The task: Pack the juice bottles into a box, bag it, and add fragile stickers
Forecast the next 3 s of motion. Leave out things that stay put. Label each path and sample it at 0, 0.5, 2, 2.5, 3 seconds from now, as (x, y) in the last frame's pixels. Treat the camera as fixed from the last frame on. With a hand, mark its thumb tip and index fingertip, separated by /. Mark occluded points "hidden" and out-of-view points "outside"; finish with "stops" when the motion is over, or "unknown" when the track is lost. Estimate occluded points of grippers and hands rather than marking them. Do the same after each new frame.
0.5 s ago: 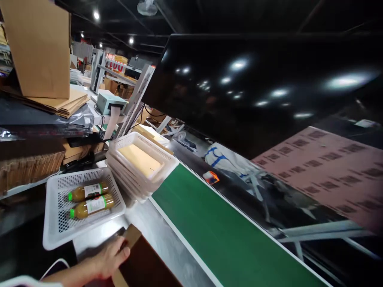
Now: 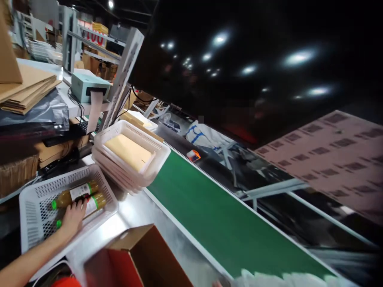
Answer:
juice bottle with green cap: (85, 209) (121, 222) outside stops
juice bottle with green cap: (76, 194) (76, 194) outside (133, 276) (131, 269)
left hand: (77, 220)/(84, 200) (116, 252)/(113, 205) (140, 237)/(136, 216) unknown

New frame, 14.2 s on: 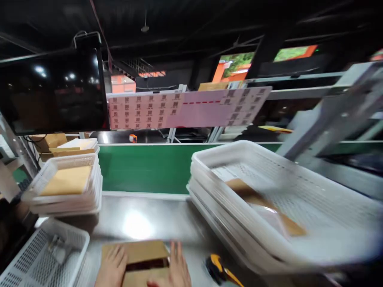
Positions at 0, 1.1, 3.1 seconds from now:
brown cardboard box: (139, 264) outside outside
yellow tape dispenser: (223, 272) outside outside
left hand: (124, 282)/(127, 249) outside/(136, 280) (99, 268)/(105, 278)
right hand: (153, 283)/(170, 243) outside outside/(147, 282)

